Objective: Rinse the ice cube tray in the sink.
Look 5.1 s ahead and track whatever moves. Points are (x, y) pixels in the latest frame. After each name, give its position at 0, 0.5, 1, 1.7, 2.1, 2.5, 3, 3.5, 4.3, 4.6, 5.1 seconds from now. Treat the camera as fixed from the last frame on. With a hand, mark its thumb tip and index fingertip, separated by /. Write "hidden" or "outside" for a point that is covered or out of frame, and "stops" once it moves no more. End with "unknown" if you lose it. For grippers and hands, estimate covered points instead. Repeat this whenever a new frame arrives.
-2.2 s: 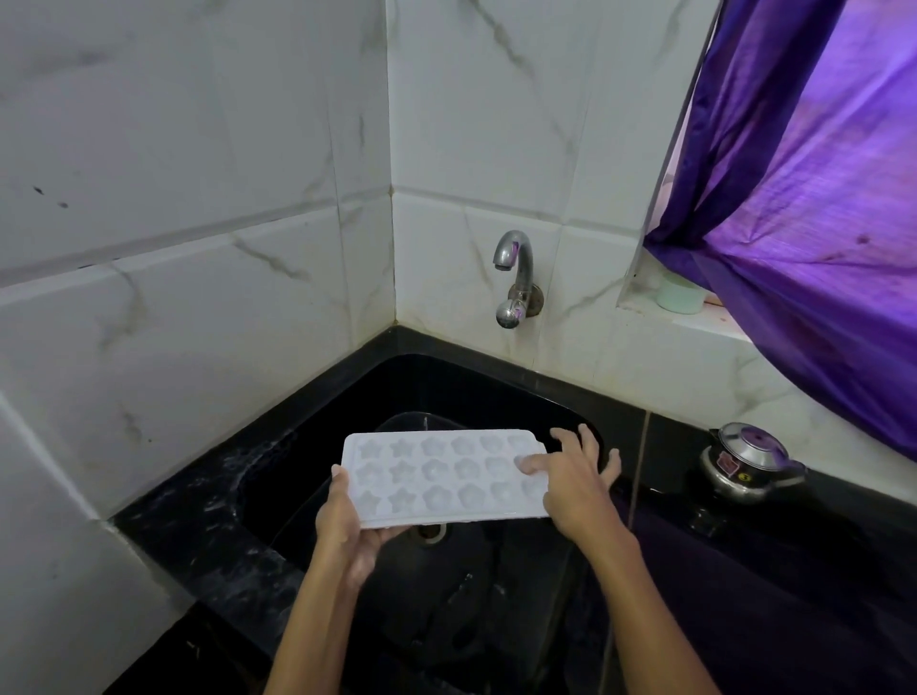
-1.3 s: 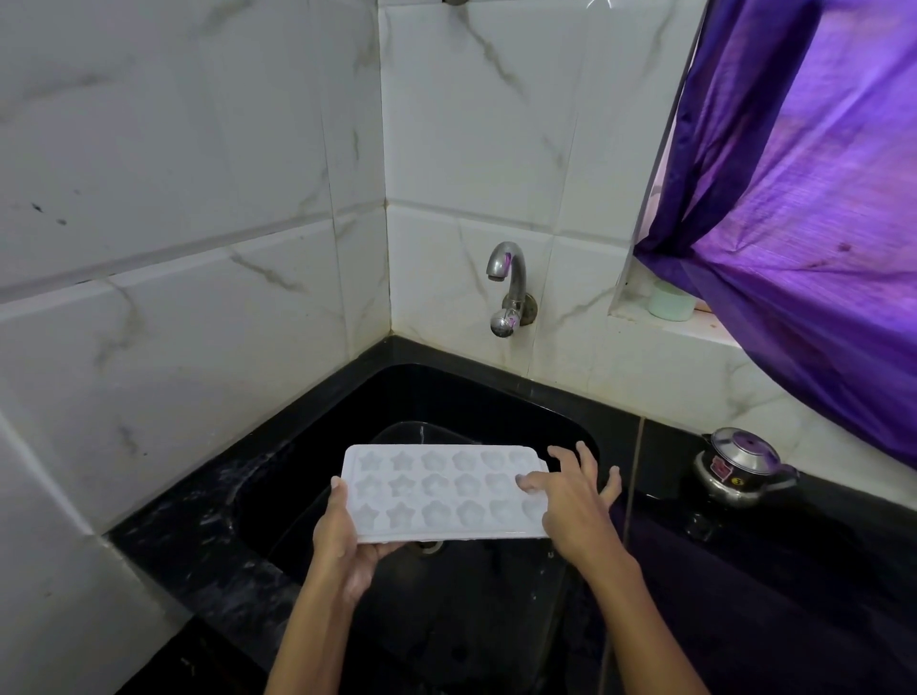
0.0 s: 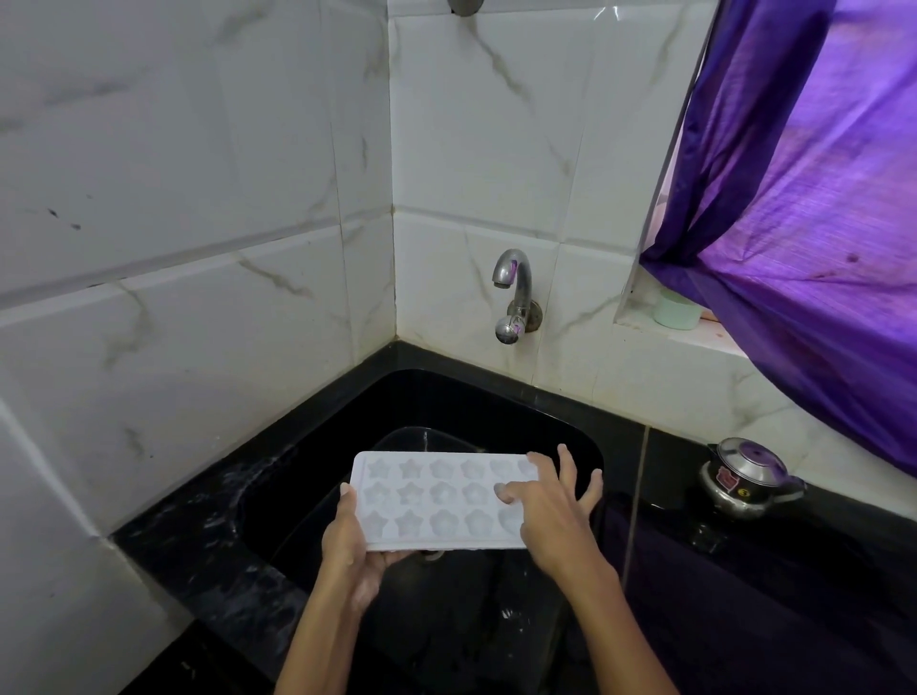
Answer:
white ice cube tray: (457, 500) (463, 500) (466, 502) (468, 502) (468, 504) (473, 505) stops
left hand: (349, 479)/(387, 488) (354, 482)/(392, 493) (358, 480)/(398, 491) (355, 480)/(398, 490) (355, 485)/(397, 493) (361, 483)/(400, 494) stops
right hand: (555, 524)/(501, 493) (561, 526)/(503, 487) (537, 517)/(480, 485) (536, 528)/(476, 493) (528, 526)/(477, 494) (530, 521)/(484, 479) (503, 521)/(450, 496) (504, 524)/(450, 498) (469, 521)/(425, 482) (443, 519)/(420, 494) (451, 523)/(419, 493)

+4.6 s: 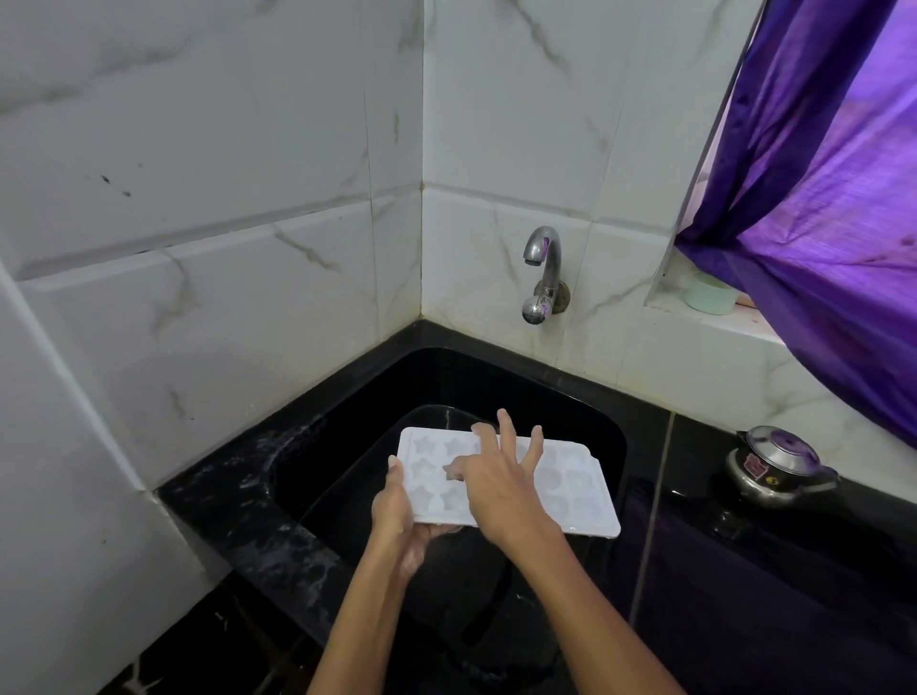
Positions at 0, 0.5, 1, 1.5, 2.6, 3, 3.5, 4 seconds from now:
white ice cube tray: (504, 480) (502, 480) (504, 477) (506, 477) (475, 466) stops
left hand: (397, 455)/(434, 467) (394, 455)/(433, 467) (394, 454)/(433, 464) (396, 453)/(431, 465) (371, 447)/(407, 455) stops
right hand: (468, 490)/(445, 465) (476, 494)/(445, 464) (470, 480)/(436, 445) (441, 488)/(413, 458) (599, 507)/(548, 472) (599, 508)/(544, 470) (598, 506)/(544, 473) (590, 503)/(543, 469)

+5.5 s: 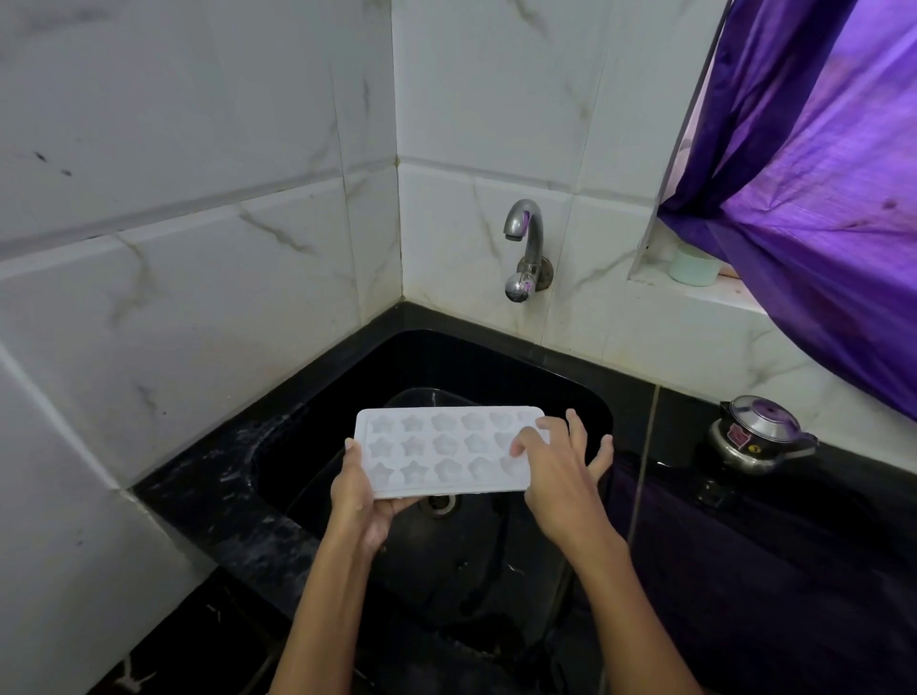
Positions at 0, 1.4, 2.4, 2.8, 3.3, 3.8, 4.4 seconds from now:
white ice cube tray: (461, 451) (467, 453) (474, 451) (476, 450) (480, 449) stops
left hand: (354, 436)/(390, 442) (356, 438)/(396, 443) (367, 437)/(403, 441) (368, 437)/(405, 443) (371, 436)/(408, 444) (372, 437)/(408, 444) (376, 438)/(417, 443)
right hand: (559, 484)/(515, 448) (529, 495)/(480, 471) (503, 492)/(452, 466) (505, 492)/(451, 465) (481, 490)/(430, 457) (457, 495)/(422, 469) (431, 489)/(395, 462)

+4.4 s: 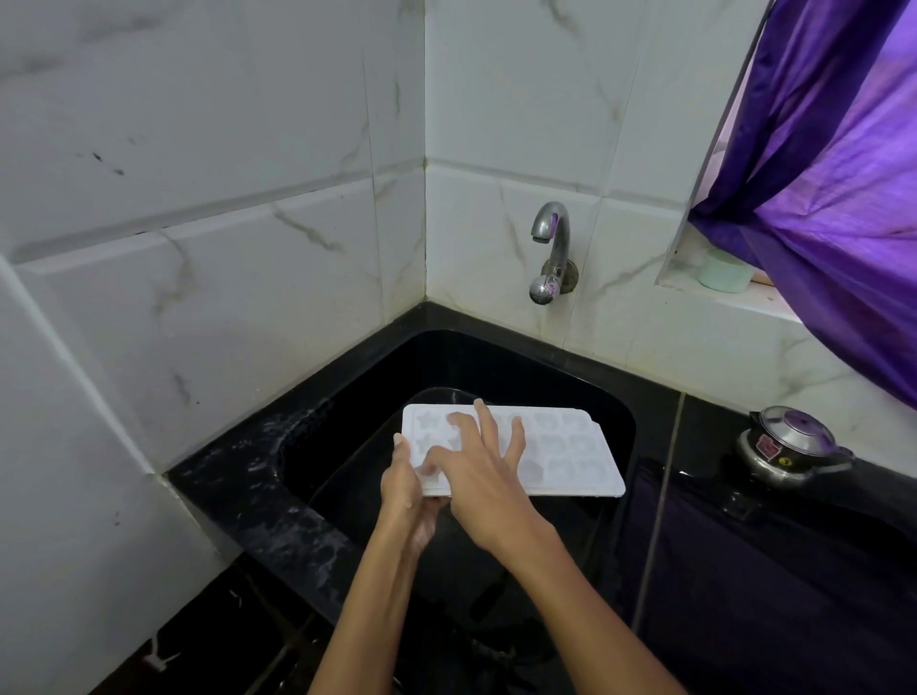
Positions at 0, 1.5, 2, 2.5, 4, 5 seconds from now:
white ice cube tray: (509, 450) (501, 460) (521, 456) (519, 457) (498, 517) (552, 579)
left hand: (400, 435)/(440, 441) (401, 438)/(434, 448) (414, 462)/(437, 477) (440, 491)/(459, 506) (458, 516)/(460, 528) (432, 556)/(448, 563)
right hand: (453, 487)/(419, 458) (580, 444)/(568, 462) (606, 432)/(594, 463) (581, 411)/(579, 445) (519, 505)/(517, 460) (621, 614)/(641, 578)

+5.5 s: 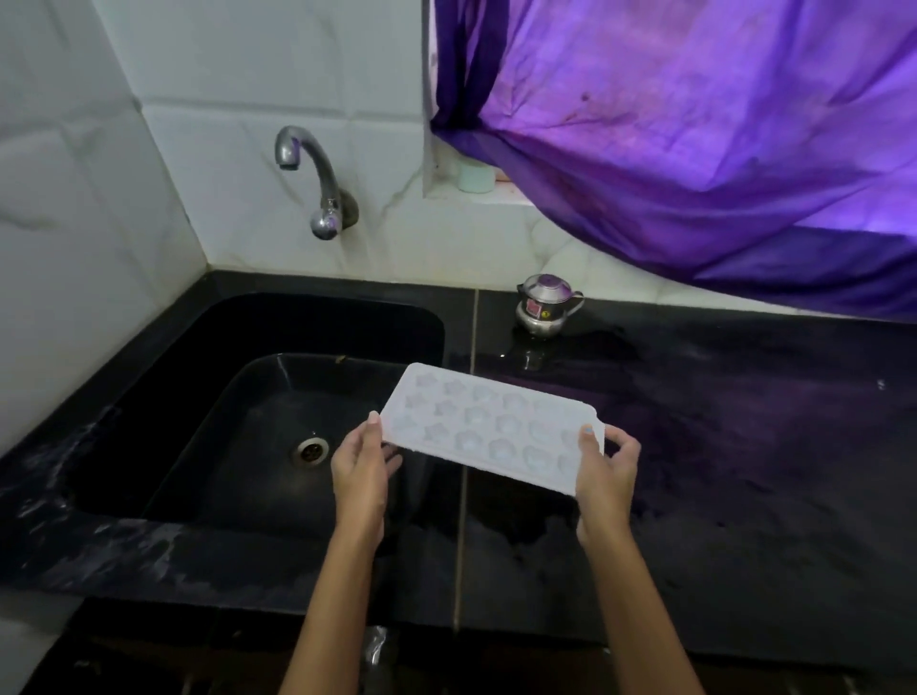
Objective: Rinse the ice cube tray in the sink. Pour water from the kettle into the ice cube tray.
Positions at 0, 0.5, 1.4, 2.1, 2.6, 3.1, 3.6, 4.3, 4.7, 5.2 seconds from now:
white ice cube tray: (491, 426) (570, 417) (572, 425) stops
small steel kettle: (545, 305) (545, 305) (545, 305) (548, 310) (598, 291) (703, 365) (704, 398) stops
left hand: (373, 415)/(387, 417) (488, 420)/(480, 409) (512, 350)/(496, 346) (550, 327)/(541, 322) (574, 339)/(559, 327) (686, 406)/(681, 380) (695, 439)/(694, 402) (702, 439)/(700, 413) (706, 436)/(701, 412) (697, 433)/(694, 405)
right hand: (588, 424)/(599, 425) (657, 423)/(658, 413) (620, 327)/(616, 333) (559, 302)/(561, 320) (621, 280)/(628, 307) (737, 341)/(744, 373) (725, 372)/(740, 394) (718, 370)/(732, 377) (718, 368)/(735, 374) (728, 365)/(739, 374)

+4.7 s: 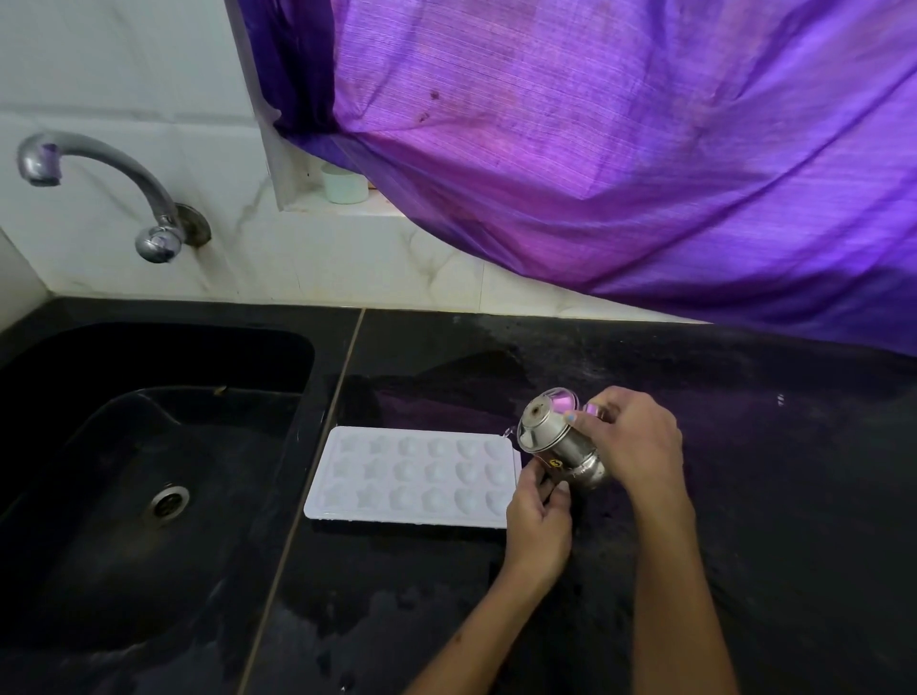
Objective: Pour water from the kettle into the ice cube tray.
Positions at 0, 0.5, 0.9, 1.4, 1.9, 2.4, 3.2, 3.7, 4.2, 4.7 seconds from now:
small steel kettle: (563, 438) (562, 432) (539, 420) (518, 431) (516, 436) (506, 422) (480, 433) (479, 430) (448, 418) (444, 424)
left hand: (560, 485)/(560, 454) (549, 482)/(549, 448) (523, 472)/(530, 433) (513, 483)/(526, 451) (514, 489)/(527, 462) (493, 470)/(505, 436) (482, 481)/(495, 453) (472, 476)/(481, 443) (450, 464)/(457, 431) (450, 475)/(457, 439)
right hand: (566, 408)/(581, 415) (576, 404)/(588, 414) (557, 388)/(568, 396) (530, 391)/(547, 401) (527, 398)/(547, 409) (530, 393)/(543, 413) (501, 396)/(510, 412) (508, 400)/(513, 418) (474, 384)/(487, 391) (468, 385)/(480, 391)

